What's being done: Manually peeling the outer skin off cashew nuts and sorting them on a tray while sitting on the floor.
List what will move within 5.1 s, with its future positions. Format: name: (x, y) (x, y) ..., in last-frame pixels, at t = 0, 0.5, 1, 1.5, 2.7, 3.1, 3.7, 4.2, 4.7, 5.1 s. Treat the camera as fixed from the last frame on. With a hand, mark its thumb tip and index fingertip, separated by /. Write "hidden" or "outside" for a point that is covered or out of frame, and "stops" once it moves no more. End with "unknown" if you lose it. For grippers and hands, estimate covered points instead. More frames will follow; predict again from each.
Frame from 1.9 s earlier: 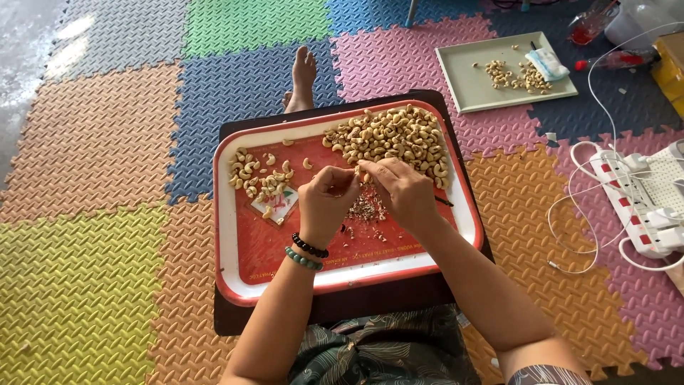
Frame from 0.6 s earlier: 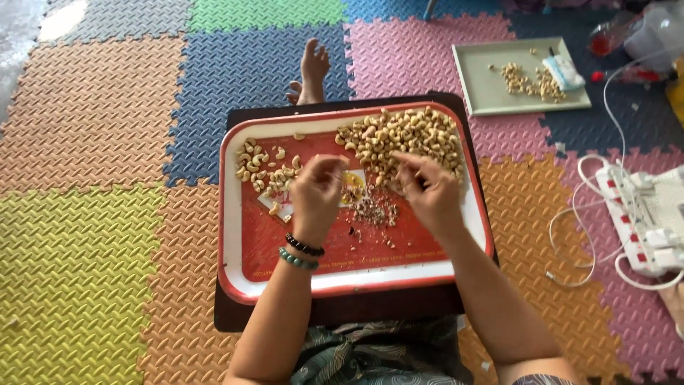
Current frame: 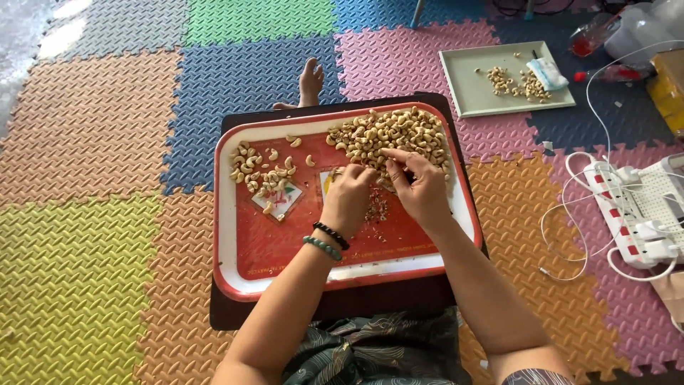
small black-handled peeling knife: (409, 174) (397, 183) (397, 182) (397, 183) (398, 182) (397, 182) (398, 180) (397, 184) (402, 177) (415, 168)
left hand: (367, 181)/(375, 173) (363, 177)/(363, 163) (359, 174)/(361, 162) (366, 177)/(361, 164) (356, 170)/(362, 161) (359, 174)/(363, 166) (352, 169)/(360, 165) (352, 169)/(360, 164) (356, 171)/(364, 165) (300, 151)/(293, 136)
right hand: (390, 161)/(385, 151) (369, 171)/(364, 159) (370, 172)/(366, 159) (371, 173)/(365, 164) (376, 170)/(369, 161) (374, 171)/(368, 165) (375, 168)/(371, 160) (374, 172)/(368, 162) (377, 166)/(374, 159) (396, 156)/(393, 149)

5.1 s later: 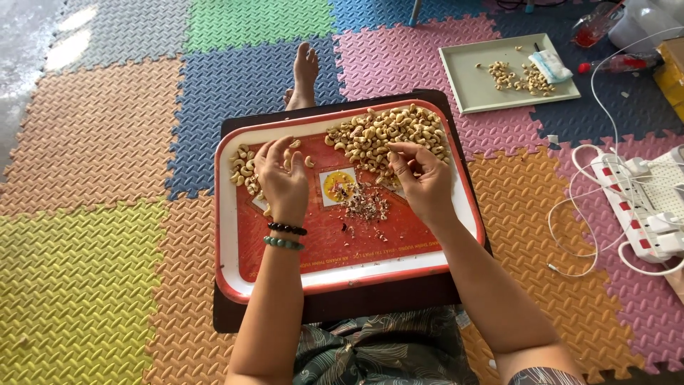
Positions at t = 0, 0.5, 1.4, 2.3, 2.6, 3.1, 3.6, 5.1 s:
small black-handled peeling knife: (415, 167) (416, 167) (408, 169) (396, 180) (394, 185) stops
left hand: (299, 152)/(292, 137) (300, 140)/(301, 131) (334, 152)/(325, 144) (362, 177)/(357, 157) (363, 176)/(356, 155) (361, 177)/(354, 158) (364, 178)/(360, 157) (363, 183)/(357, 162)
right hand: (395, 154)/(392, 148) (394, 154)/(392, 149) (388, 159)/(383, 152) (372, 173)/(364, 160) (366, 174)/(361, 161) (369, 178)/(361, 166) (370, 173)/(363, 163) (369, 182)/(362, 164)

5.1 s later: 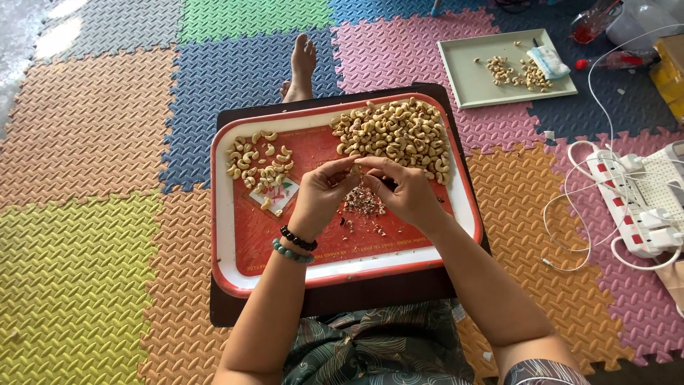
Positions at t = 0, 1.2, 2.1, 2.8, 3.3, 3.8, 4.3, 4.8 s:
small black-handled peeling knife: (389, 183) (410, 179) (393, 179) (396, 183) (393, 182) (393, 184) (398, 183) (390, 185)
left hand: (359, 180)/(354, 159) (338, 170)/(336, 148) (349, 164)/(353, 157) (350, 167)/(355, 161) (349, 165)/(354, 158) (350, 165)/(357, 161) (348, 166)/(357, 163) (344, 162)/(354, 154)
right hand: (366, 179)/(359, 161) (381, 180)/(369, 153) (365, 170)/(362, 154) (365, 172)/(359, 167) (364, 173)/(361, 163) (363, 175)/(360, 165) (367, 174)/(359, 167) (363, 180)/(359, 163)

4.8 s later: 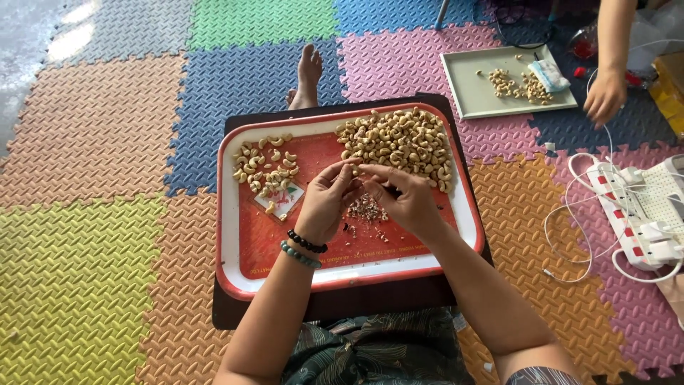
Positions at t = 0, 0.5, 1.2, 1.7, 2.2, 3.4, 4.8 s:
left hand: (346, 166)/(356, 159) (363, 175)/(361, 164) (361, 177)/(357, 160) (360, 179)/(356, 163) (362, 179)/(357, 163) (346, 167)/(356, 165) (355, 168)/(358, 174)
right hand: (365, 184)/(361, 168) (370, 171)/(367, 160) (370, 175)/(365, 160) (368, 181)/(366, 165) (369, 183)/(366, 163) (373, 172)/(366, 160) (372, 175)/(366, 168)

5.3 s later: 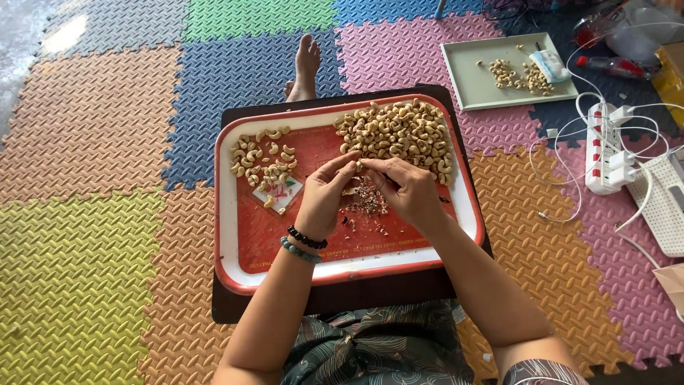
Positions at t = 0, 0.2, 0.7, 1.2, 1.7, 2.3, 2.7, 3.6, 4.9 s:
left hand: (352, 162)/(355, 156) (351, 163)/(355, 157) (352, 165)/(356, 159) (352, 165)/(354, 160) (353, 165)/(357, 160) (352, 164)/(355, 161) (350, 164)/(354, 160) (353, 167)/(356, 163) (360, 174)/(367, 165)

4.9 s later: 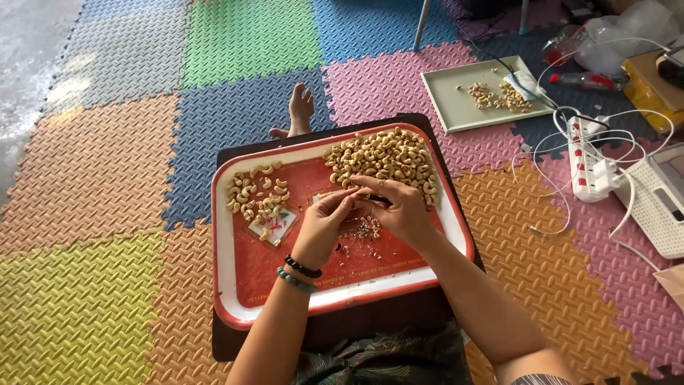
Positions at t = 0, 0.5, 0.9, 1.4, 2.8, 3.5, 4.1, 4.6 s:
cashew nut: (357, 192) (343, 191) (345, 190) (349, 192) (343, 191) (346, 190) stops
left hand: (349, 197)/(355, 188) (340, 196)/(339, 184) stops
right hand: (355, 207)/(353, 178) (365, 189)/(358, 172) (355, 200)/(349, 182) (355, 202)/(350, 186) (351, 201)/(345, 193) (352, 196)/(345, 189) stops

